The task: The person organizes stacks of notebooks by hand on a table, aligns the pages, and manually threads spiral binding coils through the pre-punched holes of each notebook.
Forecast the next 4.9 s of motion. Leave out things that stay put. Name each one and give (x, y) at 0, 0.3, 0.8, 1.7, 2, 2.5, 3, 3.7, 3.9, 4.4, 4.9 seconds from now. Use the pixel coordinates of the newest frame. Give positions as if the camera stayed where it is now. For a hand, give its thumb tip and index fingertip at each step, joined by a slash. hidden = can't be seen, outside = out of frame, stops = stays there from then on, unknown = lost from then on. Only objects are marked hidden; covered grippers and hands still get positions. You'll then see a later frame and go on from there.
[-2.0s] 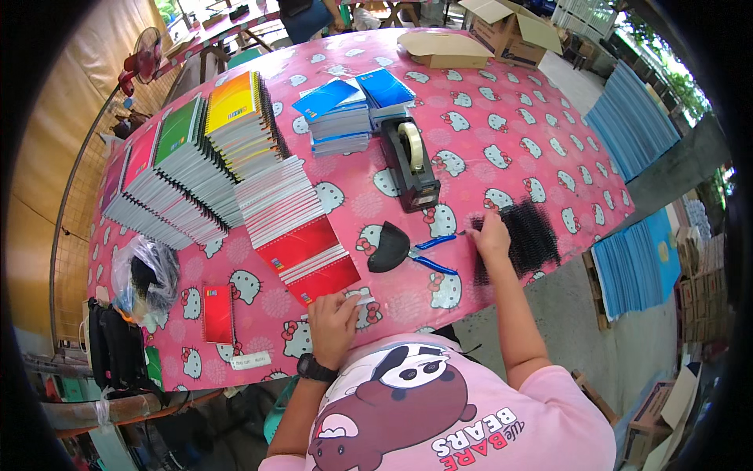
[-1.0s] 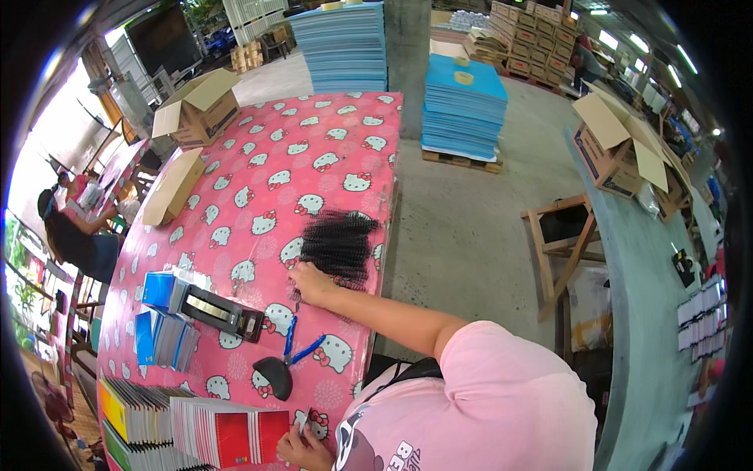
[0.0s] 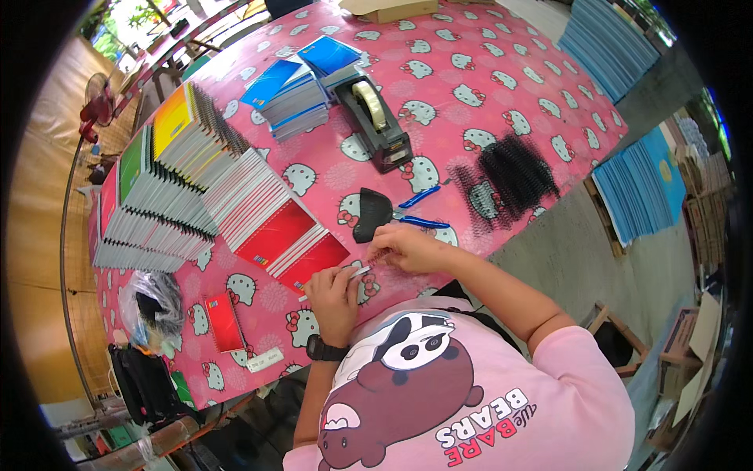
black rubber pad: (373, 213) (373, 213) (373, 213) (373, 213) (373, 213) (373, 213) (373, 213) (378, 217) (377, 215) (373, 225) (380, 264)
black spiral coil: (379, 260) hidden hidden hidden (373, 270) (380, 268) (384, 268) (400, 272) (399, 268) (399, 270) (402, 279)
left hand: (358, 280)/(353, 269) (356, 279)/(351, 268) (349, 274)/(341, 266) (348, 278)/(341, 270) (360, 282)/(354, 274) (363, 278)/(356, 270) (371, 278)/(362, 266) (381, 279)/(370, 270) (378, 283)/(368, 268) (381, 285)/(369, 273) (367, 293)/(360, 284)
right hand: (385, 261)/(371, 259) (375, 264)/(372, 261) (358, 269)/(356, 266) (356, 267)/(354, 261) (366, 269)/(368, 268) (376, 272)/(363, 264) (372, 277)/(348, 255) (389, 233)/(380, 197) (390, 245)/(377, 204) (376, 245)/(367, 212) (384, 278)/(372, 264)

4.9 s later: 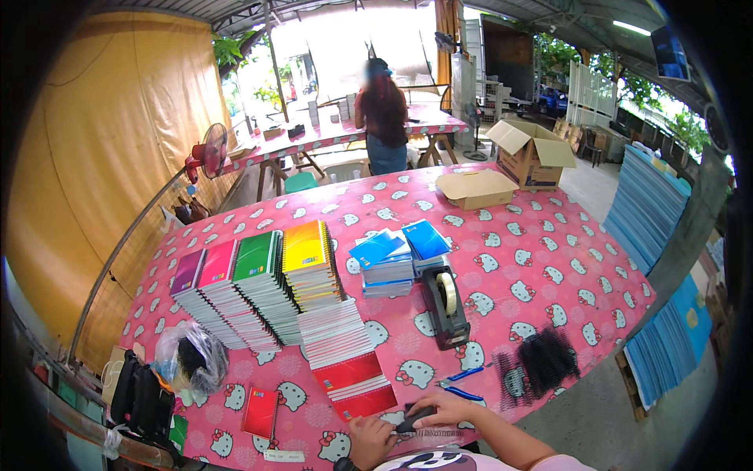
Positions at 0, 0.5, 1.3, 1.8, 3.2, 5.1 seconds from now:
black rubber pad: (416, 418) (407, 414) (406, 409) (399, 425) (434, 373) (429, 375)
small red notebook: (379, 432) (376, 431) (383, 429) (381, 443) (397, 439) (386, 420)
black spiral coil: (431, 433) (418, 429) (411, 427) (411, 442) (417, 433) (390, 413)
left hand: (397, 437)/(394, 429) (399, 435)/(388, 415) (386, 434)/(382, 423) (378, 446)/(381, 434) (382, 437)/(378, 427) (374, 417)/(373, 411)
right hand: (417, 428)/(409, 417) (412, 426)/(403, 415) (407, 420)/(403, 406) (399, 434)/(394, 420) (436, 383)/(431, 369) (379, 424)/(379, 410)

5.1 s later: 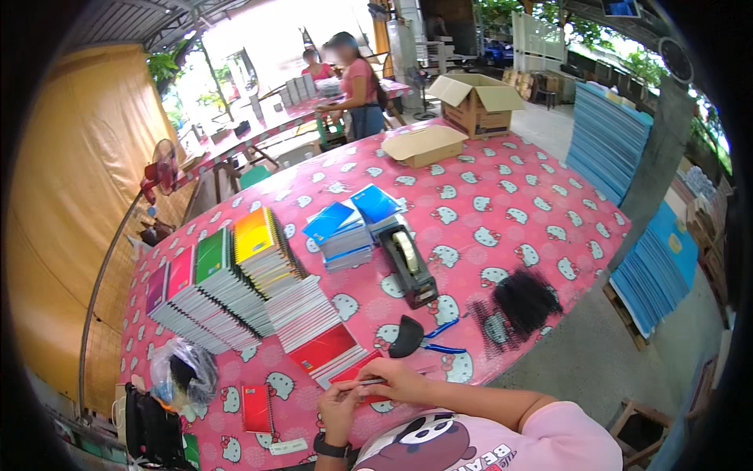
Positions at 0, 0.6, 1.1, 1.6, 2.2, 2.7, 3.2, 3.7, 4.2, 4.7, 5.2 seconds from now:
small red notebook: (369, 389) (375, 401) (375, 398) (368, 406) (360, 415) (353, 414) (255, 410) (255, 399) (255, 407) stops
small red notebook: (354, 370) (354, 370) (354, 370) (354, 370) (354, 370) (354, 370) (354, 370) (367, 373) (363, 392) (368, 387) (369, 393)
black spiral coil: (372, 382) (362, 386) (363, 391) (360, 395) (351, 402) (343, 398) (274, 410) (268, 398) (268, 406) stops
left hand: (358, 388)/(356, 382) (359, 388)/(350, 384) (364, 394)/(353, 389) (357, 397)/(347, 396) (351, 403)/(342, 396) (344, 400)/(338, 398) (253, 420)/(236, 422) (277, 408)/(247, 399) (363, 402)/(337, 390) (370, 399)/(371, 386) (381, 395)/(377, 390)
right hand: (362, 394)/(360, 380) (363, 387)/(364, 383) (363, 398)/(359, 386) (359, 397)/(350, 383) (356, 401)/(346, 386) (351, 398)/(342, 383) (385, 372)/(376, 363) (377, 358)/(376, 345) (371, 386)/(370, 375) (428, 326)/(427, 321) (471, 319)/(471, 301)

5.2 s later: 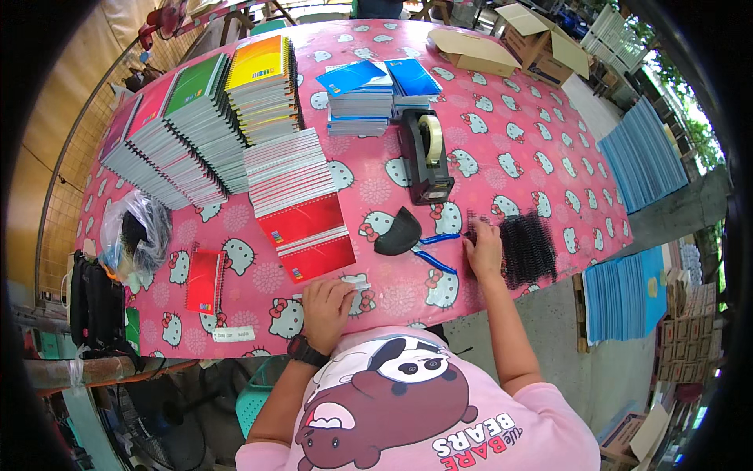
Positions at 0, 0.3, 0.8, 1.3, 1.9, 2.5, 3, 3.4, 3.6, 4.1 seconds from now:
black rubber pad: (399, 233) (399, 233) (399, 233) (399, 233) (395, 238) (389, 286) (377, 301) (359, 295) (364, 295) (345, 291)
small red notebook: (341, 290) (336, 290) (333, 289) (332, 290) (330, 291) (339, 303) (328, 304) stops
black spiral coil: (472, 245) (474, 244) (392, 274) (387, 280) (394, 283) (392, 303) (382, 315) (374, 316) (381, 312) (372, 311)
left hand: (353, 294)/(351, 288) (356, 294)/(351, 286) (354, 292)/(354, 281) (355, 293)/(354, 283) (366, 301)/(361, 286) (350, 308)/(344, 299) (354, 313)/(345, 287) (338, 307)/(309, 283) (346, 311)/(322, 295) (347, 311)/(324, 298)
right hand: (467, 240)/(475, 222) (472, 238)/(479, 223) (395, 278)/(384, 267) (386, 284)/(374, 275) (395, 249)/(400, 212) (400, 294)/(382, 288) (380, 309)/(369, 294) (375, 308)/(362, 291) (372, 300)/(362, 289) (353, 303)/(346, 289)

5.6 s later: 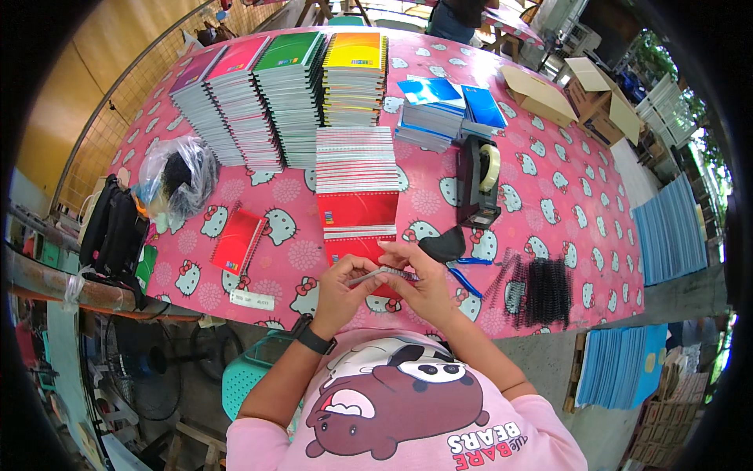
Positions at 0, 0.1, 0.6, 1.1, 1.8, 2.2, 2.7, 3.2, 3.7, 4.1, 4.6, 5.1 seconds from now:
small red notebook: (376, 280) (377, 283) (373, 290) (257, 233) (247, 240) stops
small red notebook: (356, 250) (356, 250) (356, 250) (356, 250) (356, 250) (383, 240) (378, 269) (382, 274) stops
black spiral coil: (388, 272) (388, 273) (374, 281) (267, 251) (261, 247) stops
black spiral coil: (498, 279) (498, 279) (498, 279) (498, 279) (498, 279) (498, 279) (498, 279) (498, 283) (495, 275) (462, 280) (404, 286) hidden
left hand: (378, 277)/(373, 269) (379, 280)/(374, 270) (376, 285)/(372, 278) (224, 235)/(228, 229) (267, 249)/(235, 210) (311, 243)/(286, 201) (358, 276)/(360, 259) (370, 277)/(377, 265) (372, 278)/(375, 263) stops
right hand: (384, 276)/(384, 245) (382, 278)/(382, 246) (377, 288)/(368, 258) (416, 255)/(425, 221) (395, 253)/(402, 239) (403, 251)/(412, 243) (385, 262)/(384, 257) (493, 258)/(499, 255) (500, 268)/(507, 261) (451, 253)/(451, 234) (393, 278)/(388, 269) (388, 272)/(385, 263)

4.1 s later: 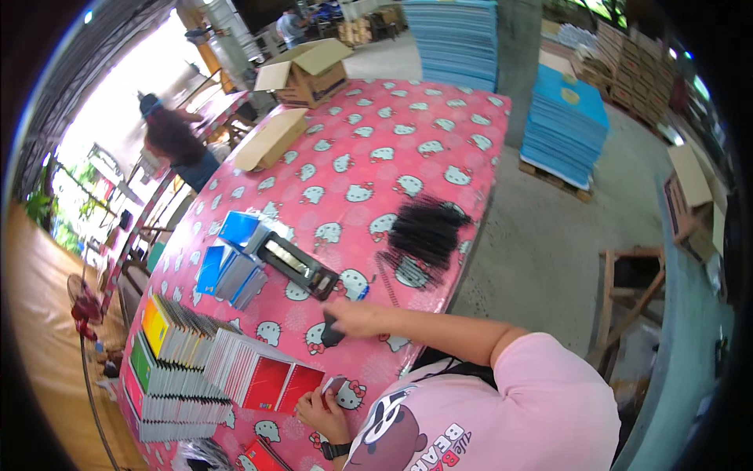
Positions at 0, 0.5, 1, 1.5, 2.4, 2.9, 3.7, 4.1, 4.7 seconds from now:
black spiral coil: (369, 322) (343, 380) hidden hidden (364, 365) stops
left hand: (330, 393)/(321, 389) (334, 393)/(325, 388) (331, 392)/(322, 389) (331, 390)/(319, 387) (346, 388)/(336, 384) stops
right hand: (338, 324)/(325, 315) (336, 382)/(328, 381) (332, 381)/(324, 379) (334, 392)/(320, 382) (351, 384)/(329, 366) (351, 381)/(332, 366) (350, 375)/(334, 360) (357, 383)/(341, 371) (332, 337)/(322, 302)

